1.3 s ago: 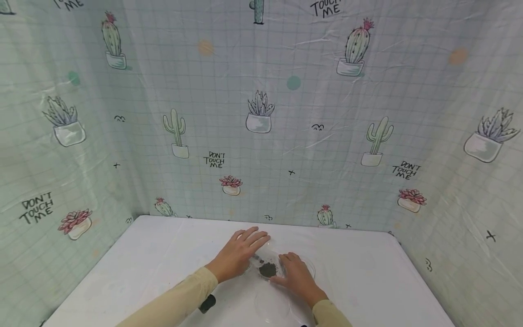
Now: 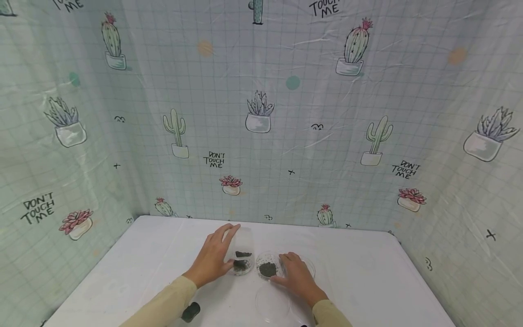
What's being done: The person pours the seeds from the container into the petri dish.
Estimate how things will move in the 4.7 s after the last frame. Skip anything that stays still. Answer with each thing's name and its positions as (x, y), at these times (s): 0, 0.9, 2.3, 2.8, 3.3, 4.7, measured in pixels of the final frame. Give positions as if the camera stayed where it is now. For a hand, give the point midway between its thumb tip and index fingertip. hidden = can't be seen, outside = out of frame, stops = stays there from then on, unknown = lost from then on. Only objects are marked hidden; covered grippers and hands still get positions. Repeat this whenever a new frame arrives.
translucent plastic seed container: (242, 245) (224, 244) (213, 251) (211, 253) stops
left hand: (234, 244) (217, 243) (206, 250) (203, 252) (210, 250) (241, 265)

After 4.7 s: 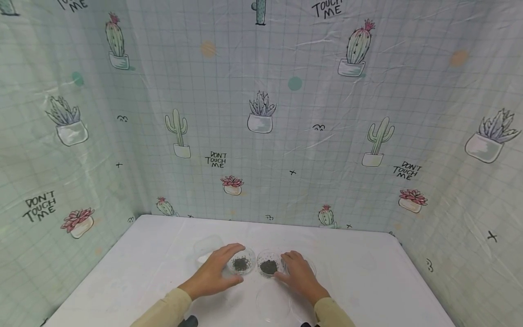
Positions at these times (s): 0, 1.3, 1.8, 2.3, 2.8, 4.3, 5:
clear round petri dish lid: (273, 302) (273, 302) (273, 302) (274, 303) (275, 304) (266, 269) (273, 265)
left hand: (243, 264) (261, 287) (266, 297) (271, 306) (274, 307) (267, 273) (272, 268)
right hand: (276, 266) (278, 265) (278, 265) (278, 265) (278, 265) (279, 267) (288, 265)

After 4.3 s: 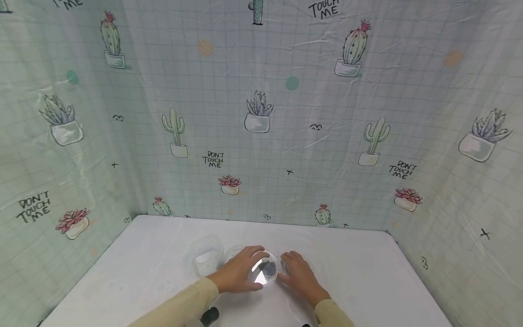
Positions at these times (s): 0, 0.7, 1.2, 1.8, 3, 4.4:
left hand: (265, 272) (270, 267) (272, 266) (272, 266) (274, 268) (237, 258)
right hand: (277, 266) (286, 264) (291, 265) (297, 270) (302, 269) unknown

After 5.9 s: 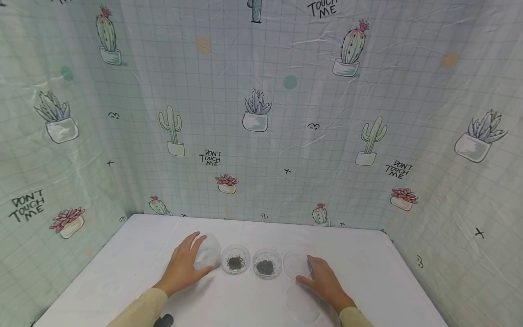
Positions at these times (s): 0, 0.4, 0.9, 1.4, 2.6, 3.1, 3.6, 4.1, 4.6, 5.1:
translucent plastic seed container: (204, 252) (205, 252) (206, 252) (207, 251) (212, 246) (218, 245) (224, 243) (229, 243) (235, 243) (243, 245)
left hand: (207, 252) (204, 252) (202, 253) (200, 250) (206, 244) (211, 244) (218, 242) (224, 242) (228, 242) (238, 244)

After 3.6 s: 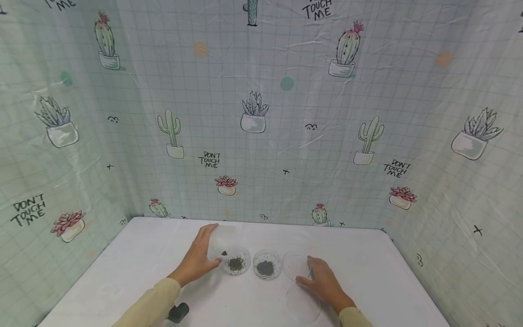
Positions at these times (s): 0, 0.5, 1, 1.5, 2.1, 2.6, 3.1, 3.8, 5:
translucent plastic seed container: (224, 244) (229, 244) (234, 244) (243, 245) (253, 246) (259, 247) (265, 247) (272, 247) (283, 251)
left hand: (217, 243) (223, 242) (228, 242) (237, 245) (248, 246) (253, 245) (258, 246) (265, 245) (278, 248)

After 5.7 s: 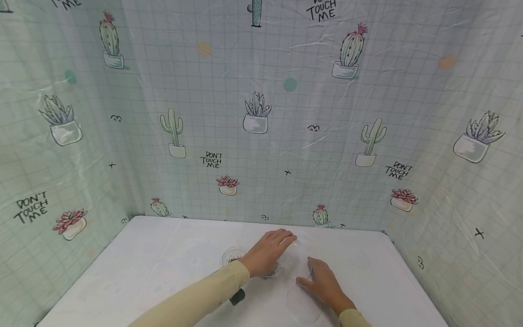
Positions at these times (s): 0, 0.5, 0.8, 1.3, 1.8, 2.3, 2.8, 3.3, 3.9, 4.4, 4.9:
translucent plastic seed container: (288, 253) (290, 254) (292, 254) (295, 254) (294, 252) (292, 248) (286, 245) (278, 240) (266, 238) (257, 237) (247, 236)
left hand: (286, 251) (290, 251) (293, 251) (298, 252) (296, 249) (291, 245) (281, 243) (273, 237) (261, 233) (252, 233) (241, 233)

